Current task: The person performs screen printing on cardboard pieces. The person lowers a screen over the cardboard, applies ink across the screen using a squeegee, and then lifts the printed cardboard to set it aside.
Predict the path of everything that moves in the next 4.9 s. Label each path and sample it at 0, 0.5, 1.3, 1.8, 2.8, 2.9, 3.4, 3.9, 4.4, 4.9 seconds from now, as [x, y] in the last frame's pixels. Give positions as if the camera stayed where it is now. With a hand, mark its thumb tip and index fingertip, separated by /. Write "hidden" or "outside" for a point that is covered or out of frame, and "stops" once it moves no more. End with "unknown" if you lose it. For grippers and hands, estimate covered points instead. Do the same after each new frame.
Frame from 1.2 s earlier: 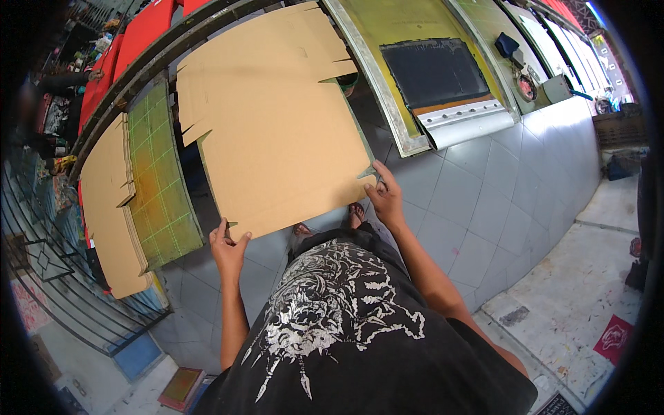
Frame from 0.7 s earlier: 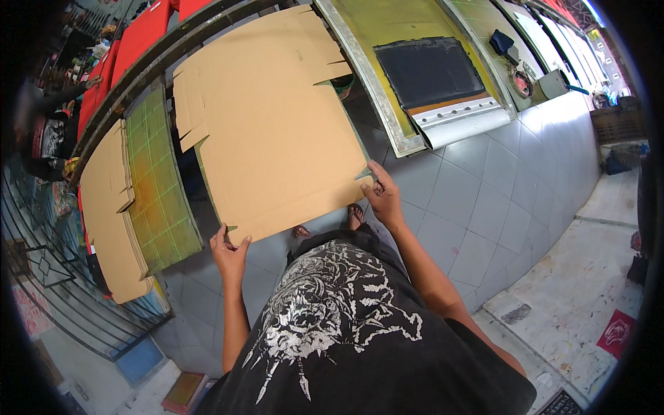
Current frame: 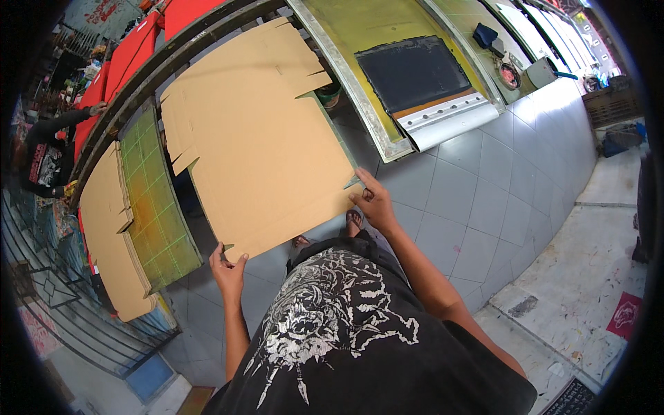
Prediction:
flat die-cut brown cardboard sheet: [257, 139] [257, 139] [255, 146] [249, 146] [248, 146] [246, 143] [244, 143] [246, 144] [253, 147] [255, 144]
right hand: [352, 196]/[356, 171] [352, 198]/[357, 171] [358, 189]/[362, 170] [362, 182]/[366, 165] [367, 176]/[368, 160] [369, 176]/[369, 159] [368, 175]/[369, 158] [368, 177]/[369, 161] [361, 184]/[363, 167] [359, 186]/[362, 168]

